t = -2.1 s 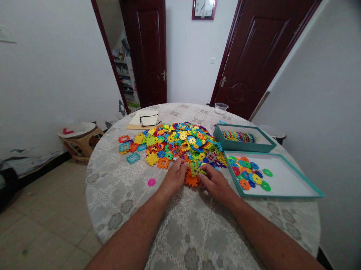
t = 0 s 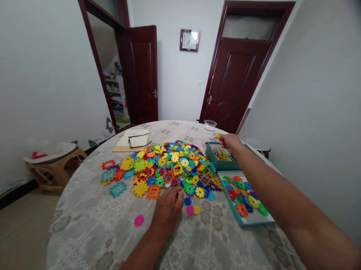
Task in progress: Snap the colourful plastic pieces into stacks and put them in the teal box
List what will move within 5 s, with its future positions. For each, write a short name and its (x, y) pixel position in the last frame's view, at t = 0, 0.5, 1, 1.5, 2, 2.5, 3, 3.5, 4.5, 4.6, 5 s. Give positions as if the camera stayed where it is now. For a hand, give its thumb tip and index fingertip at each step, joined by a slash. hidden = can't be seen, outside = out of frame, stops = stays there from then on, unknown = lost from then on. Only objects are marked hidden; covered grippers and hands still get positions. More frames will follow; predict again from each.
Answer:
stack of orange and yellow gear pieces: (181, 208) (183, 212) (181, 210) (192, 216) (194, 220) (195, 215) (194, 207) (190, 209) (194, 210) (193, 210) (190, 210)
orange square gear piece: (153, 192) (153, 192) (153, 192) (153, 192) (157, 189) (181, 199) hidden hidden hidden hidden hidden
left hand: (181, 194)/(184, 192) (183, 193)/(188, 194) (178, 196)/(183, 192) (189, 203)/(191, 194) (160, 195)/(157, 189) (180, 201)/(182, 200) (186, 210)/(191, 203) (186, 212)/(189, 209) (185, 213)/(190, 198) stops
right hand: (217, 135)/(219, 138) (198, 182)/(196, 181) (199, 198)/(197, 203) (195, 207)/(191, 207) (196, 214)/(191, 212) (195, 213)/(191, 212) (194, 211)/(191, 205) (205, 190)/(204, 180) (202, 197)/(200, 196) (200, 200)/(197, 197) (195, 206)/(189, 201)

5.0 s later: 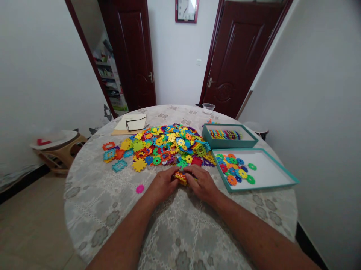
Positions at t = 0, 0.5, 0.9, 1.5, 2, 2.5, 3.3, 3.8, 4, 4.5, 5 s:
stack of orange and yellow gear pieces: (181, 178) (187, 172) (231, 129) (233, 133) (236, 136) stops
bunch of yellow and blue discs: hidden hidden (194, 177) (194, 177) (194, 177) (190, 175) (219, 157) (228, 159) (231, 161) stops
stack of blue discs: hidden hidden (196, 177) (196, 177) (196, 177) (196, 177) (196, 177) (196, 177) (196, 177) (187, 181) (186, 183)
left hand: (178, 180)/(185, 172) (182, 176)/(183, 165) (177, 178)/(179, 171) (176, 177)/(179, 172) (181, 181)/(182, 172) (185, 183)/(184, 174) (181, 180)/(179, 172) (177, 179)/(176, 177) (177, 180)/(175, 178) (182, 183)/(182, 173) (184, 183)/(182, 177)
right hand: (187, 176)/(182, 172) (189, 174)/(185, 164) (231, 129)/(233, 124) (230, 135)/(234, 134) (203, 180)/(199, 171) (189, 181)/(188, 174) (220, 162)/(218, 163) (227, 159)/(223, 156) (203, 178)/(200, 173) (195, 185)/(196, 179) (191, 185)/(193, 180)

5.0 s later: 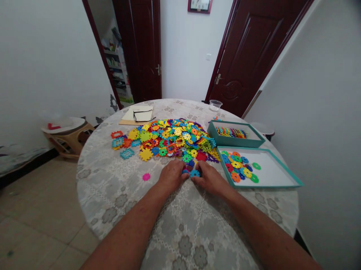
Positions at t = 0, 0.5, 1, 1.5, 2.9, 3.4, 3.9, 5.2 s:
stack of blue discs: (194, 173) (192, 166) (191, 167) (188, 167) (188, 169) (186, 169) (214, 148) (236, 163)
left hand: (188, 175)/(186, 169) (187, 174)/(186, 168) (186, 173)/(186, 169) (184, 173)/(187, 164) (185, 174)/(188, 165) (184, 171)/(188, 163) (186, 166)/(187, 164) (183, 171)/(185, 165)
right hand: (195, 178)/(197, 173) (195, 168)/(192, 162) (193, 171)/(191, 166) (190, 173)/(187, 170) (189, 173)/(186, 170) (186, 174)/(179, 167) (212, 152)/(211, 151) (192, 163)/(191, 160)

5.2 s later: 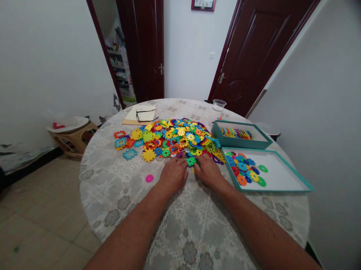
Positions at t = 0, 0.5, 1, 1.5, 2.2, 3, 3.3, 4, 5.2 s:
green disc: (191, 161) (189, 162) (193, 162) (194, 161) (207, 160) (208, 160) (204, 162) (206, 160) (202, 171)
bunch of purple and blue discs: hidden hidden hidden (201, 162) (202, 163) (201, 162) (197, 162) (200, 163) (192, 165)
left hand: (187, 172)/(189, 166) (187, 172)/(188, 170) (190, 171)/(191, 170) (189, 171)/(189, 162) (193, 164)/(190, 161) (195, 163)/(193, 160) (194, 165)/(195, 166) (193, 175)/(193, 172) (198, 165)/(199, 163)
right hand: (196, 164)/(195, 161) (191, 167)/(190, 160) (195, 166)/(193, 166) (206, 162)/(202, 158) (208, 161)/(203, 157) (208, 161)/(203, 158) (203, 164)/(200, 160) (205, 161)/(202, 158) (200, 156)/(196, 161)

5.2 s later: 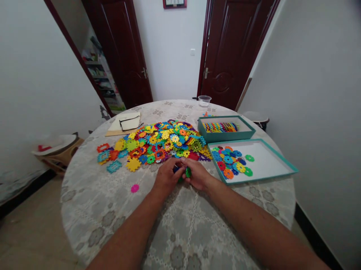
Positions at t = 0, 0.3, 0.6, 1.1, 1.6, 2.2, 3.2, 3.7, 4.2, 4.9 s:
green disc: (188, 173) (188, 173) (190, 174) (190, 178) (180, 177) (181, 176) hidden hidden hidden hidden
bunch of purple and blue discs: (177, 169) (176, 168) (178, 168) (178, 169) (214, 148) hidden (220, 166) stops
red gear piece: (193, 156) (193, 156) (193, 156) (193, 156) (193, 156) (193, 156) (193, 156) (193, 156) (193, 156) (188, 177)
left hand: (183, 168)/(183, 165) (183, 169)/(181, 160) (185, 173)/(184, 159) (183, 173)/(184, 155) (180, 184)/(180, 172) (179, 181)/(179, 176) (179, 173)/(180, 174) (178, 174)/(179, 173) (175, 170)/(176, 164) (181, 178)/(175, 160)
right hand: (181, 159)/(180, 164) (180, 163)/(181, 165) (180, 168)/(180, 166) (181, 171)/(181, 170) (211, 150)/(210, 150) (204, 154)/(202, 154) (223, 147)/(222, 147) (203, 149)/(203, 147) (202, 148)/(201, 149) (189, 160)/(193, 154)

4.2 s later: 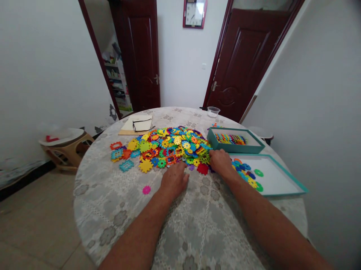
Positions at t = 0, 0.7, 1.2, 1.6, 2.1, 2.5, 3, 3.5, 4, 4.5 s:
red gear piece: (202, 169) (198, 184) (196, 182) (196, 182) hidden hidden hidden hidden hidden hidden
purple triangular piece: hidden hidden hidden hidden (205, 184) (204, 184) (206, 173) (209, 174) stops
red square frame piece: hidden hidden hidden hidden (184, 171) (184, 172) (180, 184) (180, 184) (181, 196) (182, 197)
left hand: (187, 176)/(187, 169) (192, 184)/(187, 165) (188, 182)/(186, 169) (182, 175)/(187, 164) (184, 173)/(188, 164) (186, 170)/(187, 166) (181, 167)/(181, 163) (183, 169)/(183, 164) (185, 168)/(185, 164) (185, 170)/(186, 163)
right hand: (213, 157)/(211, 157) (201, 167)/(204, 161) (210, 168)/(203, 164) (213, 178)/(208, 175) (211, 183)/(202, 177) (207, 187)/(202, 182) (208, 170)/(208, 174) (189, 190)/(196, 187) (194, 180)/(196, 182) (189, 186)/(192, 184)

